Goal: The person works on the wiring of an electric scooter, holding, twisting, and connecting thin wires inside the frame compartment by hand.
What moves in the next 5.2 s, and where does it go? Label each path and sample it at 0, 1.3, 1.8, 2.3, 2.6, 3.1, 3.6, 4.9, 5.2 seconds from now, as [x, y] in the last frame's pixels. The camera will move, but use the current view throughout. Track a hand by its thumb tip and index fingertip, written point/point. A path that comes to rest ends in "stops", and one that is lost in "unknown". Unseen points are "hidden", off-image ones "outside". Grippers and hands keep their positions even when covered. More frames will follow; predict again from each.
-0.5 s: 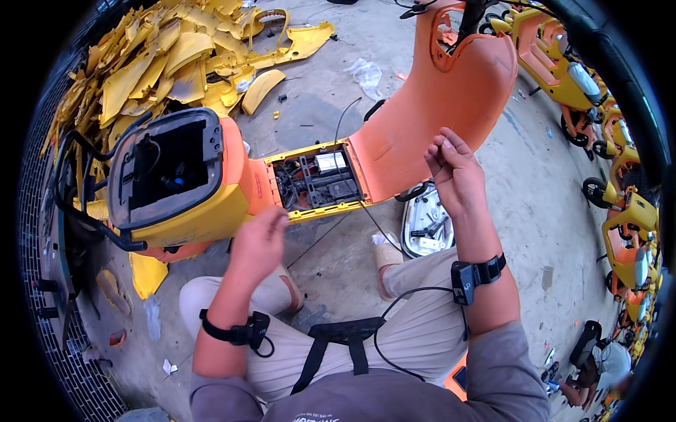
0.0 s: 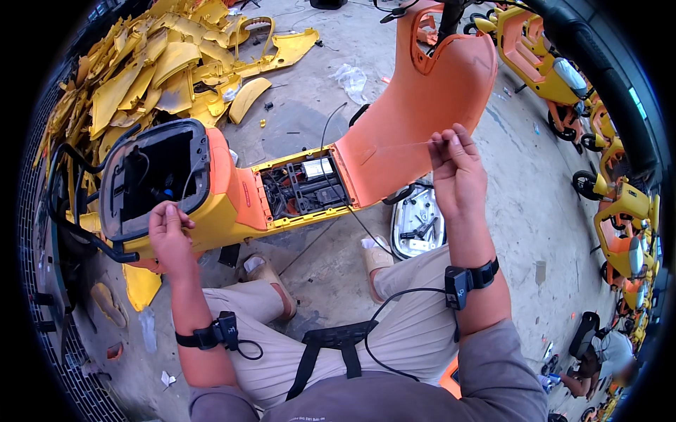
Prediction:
thin silver wire: [301, 167] [299, 165] [276, 188] [307, 188] [295, 191] [299, 192] [298, 214] [130, 202] [145, 175]
left hand: [171, 204]/[177, 203] [127, 226]/[132, 220] [253, 210]/[257, 205] [293, 210]/[296, 204] [279, 211]/[282, 204] [292, 221]/[293, 214] [283, 216]/[283, 208] [139, 213]/[132, 207] [174, 200]/[158, 184]
right hand: [456, 139]/[455, 127] [466, 143]/[464, 135] [445, 148]/[438, 143] [336, 193]/[330, 191] [344, 188]/[337, 191] [343, 220]/[337, 194] [333, 227]/[328, 227] [428, 156]/[422, 149] [407, 156]/[405, 155]

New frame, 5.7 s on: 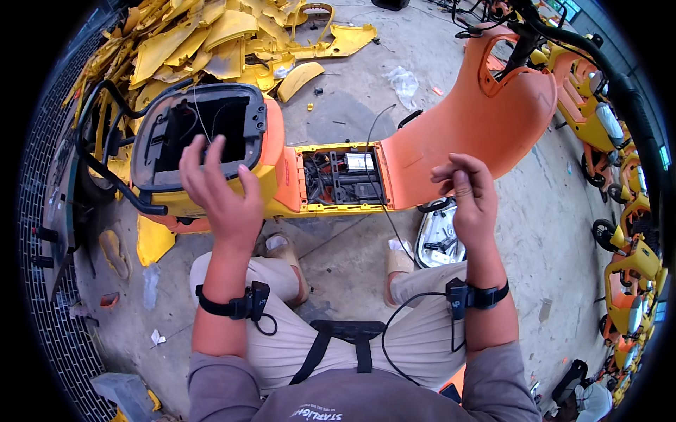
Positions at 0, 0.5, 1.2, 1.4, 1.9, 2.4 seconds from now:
thin silver wire: [202, 124] [354, 199] [363, 216] [371, 211] [364, 216] [341, 236]
left hand: [240, 172]/[222, 141] [339, 216]/[348, 201] [350, 226]/[359, 213] [356, 229]/[363, 218] [356, 239]/[356, 235] [337, 225]/[332, 224]
right hand: [453, 173]/[445, 158] [378, 215]/[367, 197] [376, 248]/[361, 249] [392, 206]/[374, 199] [381, 205]/[373, 193] [358, 267]/[350, 263]

